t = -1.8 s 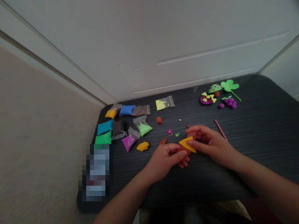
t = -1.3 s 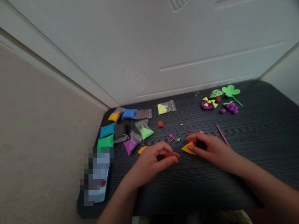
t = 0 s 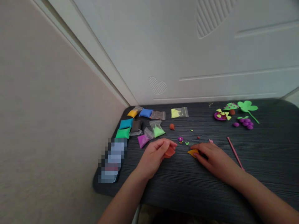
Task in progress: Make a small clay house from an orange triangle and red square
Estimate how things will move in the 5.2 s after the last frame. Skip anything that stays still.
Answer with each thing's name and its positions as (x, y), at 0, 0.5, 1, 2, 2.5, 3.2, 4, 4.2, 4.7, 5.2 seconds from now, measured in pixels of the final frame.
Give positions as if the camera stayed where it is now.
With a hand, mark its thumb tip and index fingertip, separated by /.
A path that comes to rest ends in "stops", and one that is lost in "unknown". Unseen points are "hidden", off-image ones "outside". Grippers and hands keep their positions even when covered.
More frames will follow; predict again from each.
red clay square: (169, 152) (162, 169) (179, 159) (210, 139) (212, 138) (203, 143) (202, 145) (198, 146) stops
orange-yellow clay lump: (155, 146) (155, 146) (155, 146) (155, 146) (155, 146) (159, 149) (154, 150) (153, 151) (145, 157) (142, 162)
left hand: (169, 141)/(175, 145) (155, 146)/(160, 166) (170, 152)/(175, 166) (203, 162)/(204, 150) (197, 160)/(207, 154) (158, 151)/(158, 144) (153, 149)/(156, 144) (153, 150)/(155, 143) (148, 153)/(148, 156) (135, 144)/(137, 160)
right hand: (196, 155)/(191, 151) (198, 153)/(193, 149) (203, 148)/(197, 145) (212, 141)/(210, 136) (213, 142)/(212, 136) (205, 150)/(202, 144) (205, 150)/(200, 144) (202, 153)/(197, 147) (201, 154)/(195, 148) (200, 154)/(195, 148)

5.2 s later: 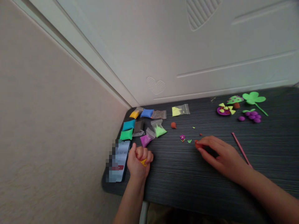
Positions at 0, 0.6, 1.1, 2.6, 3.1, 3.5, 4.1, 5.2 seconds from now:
red clay square: (198, 144) (197, 145) (197, 145) (213, 138) (213, 147) hidden hidden (196, 159)
orange-yellow clay lump: (144, 162) (149, 149) (142, 153) (147, 154) (150, 155) (151, 154) (155, 152) (160, 146)
left hand: (137, 144)/(139, 160) (154, 145)/(157, 144) (133, 145)/(145, 158) (146, 142)/(151, 152) (150, 144)/(153, 152) (150, 143)/(155, 148) (155, 145)/(159, 145) (163, 148)/(164, 140)
right hand: (202, 151)/(196, 146) (202, 152)/(196, 147) (201, 152)/(196, 146) (210, 141)/(206, 133) (211, 141)/(215, 154) (205, 145)/(205, 152) (205, 154)/(219, 168) (203, 135)/(201, 134)

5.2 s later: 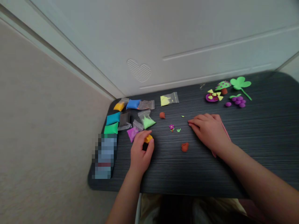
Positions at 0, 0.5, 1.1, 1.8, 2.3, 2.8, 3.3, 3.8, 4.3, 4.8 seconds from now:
red clay square: (185, 147) (185, 147) (186, 147) (184, 147) (182, 145) (183, 143) (186, 142) (190, 139) (191, 135) (191, 140)
orange-yellow clay lump: (149, 139) (148, 139) (149, 139) (150, 137) (149, 138) (155, 144) stops
red clay ball: (162, 115) (162, 115) (162, 115) (162, 115) (162, 115) (164, 114) (178, 128) (186, 134) hidden hidden
tiny red clay bit: (189, 123) (185, 145) hidden hidden hidden hidden hidden hidden hidden hidden
left hand: (152, 140)/(152, 132) (151, 140)/(152, 133) (152, 141)/(153, 133) (151, 137)/(152, 129) (153, 139)/(152, 130) (163, 122)/(165, 113) (175, 127)/(178, 128) (188, 137)/(188, 135) (193, 144)/(191, 132) (189, 140)/(192, 138)
right hand: (192, 124)/(190, 123) (188, 143)/(189, 146) (187, 148)/(185, 144) (188, 147)/(183, 150) (188, 145)/(185, 145) (189, 144)/(184, 145) (191, 144)/(186, 140) (192, 143)/(193, 136) (192, 138)/(190, 132) (195, 141)/(188, 134)

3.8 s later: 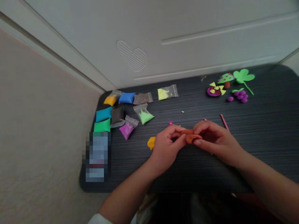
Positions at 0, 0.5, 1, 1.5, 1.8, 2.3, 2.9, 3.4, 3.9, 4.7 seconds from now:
red clay square: (192, 138) (192, 133) (193, 139) (192, 136) (196, 132) (193, 134) (193, 136) (193, 136) (201, 137) (189, 136)
left hand: (190, 135)/(190, 133) (195, 143)/(193, 130) (192, 139)/(194, 137) (192, 137)/(191, 133) (189, 135)/(190, 132) (194, 144)/(187, 126) (196, 145)/(193, 127) (192, 138)/(192, 138) (196, 140)/(195, 147) (188, 131)/(195, 130)
right hand: (195, 143)/(196, 135) (194, 136)/(191, 130) (199, 141)/(191, 133) (198, 137)/(199, 135) (204, 133)/(201, 128) (193, 148)/(194, 127) (195, 146)/(195, 136) (200, 139)/(195, 132) (205, 129)/(205, 130) (195, 140)/(189, 132)

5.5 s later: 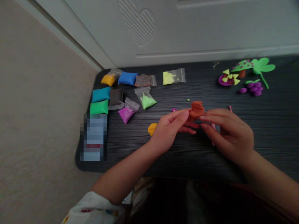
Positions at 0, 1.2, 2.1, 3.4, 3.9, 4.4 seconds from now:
red clay square: (197, 110) (190, 120) (191, 122) (155, 114) (169, 127) (183, 140)
left hand: (191, 115)/(198, 112) (200, 125)/(198, 117) (200, 129)/(200, 117) (158, 97)/(166, 107) (192, 117)/(197, 135) (192, 117)/(192, 132)
right hand: (203, 128)/(198, 121) (199, 131)/(207, 115) (198, 129)/(195, 126) (212, 118)/(207, 116) (214, 116)/(209, 113) (212, 116)/(207, 113)

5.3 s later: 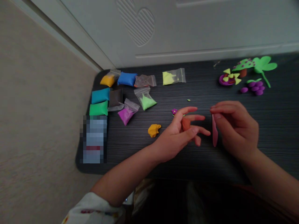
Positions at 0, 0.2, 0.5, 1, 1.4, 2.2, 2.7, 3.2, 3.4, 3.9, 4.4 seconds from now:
red clay square: (186, 124) (183, 128) (178, 134) (190, 148) (179, 137) (188, 133) (193, 131) (226, 121) hidden hidden hidden
orange-yellow clay lump: (154, 130) (154, 130) (154, 130) (154, 130) (154, 130) (154, 130) (154, 130) (154, 130) (154, 130) (154, 130) (163, 125)
left hand: (202, 128)/(199, 112) (193, 120)/(201, 128) (177, 108)/(179, 141) (204, 135)/(205, 130) (188, 114)/(190, 139) (184, 112)/(180, 140) (178, 108)/(195, 105) (196, 120)/(211, 123) (211, 139)/(219, 144) (171, 137)/(170, 125) (168, 130)/(171, 121)
right hand: (216, 117)/(212, 112) (216, 117)/(212, 111) (216, 117)/(211, 113) (216, 116)/(211, 113) (215, 119)/(210, 115) (217, 119)/(212, 115) (194, 143)/(190, 126) (219, 125)/(222, 114) (225, 115)/(221, 115) (199, 123)/(198, 124) (197, 122)/(190, 110)

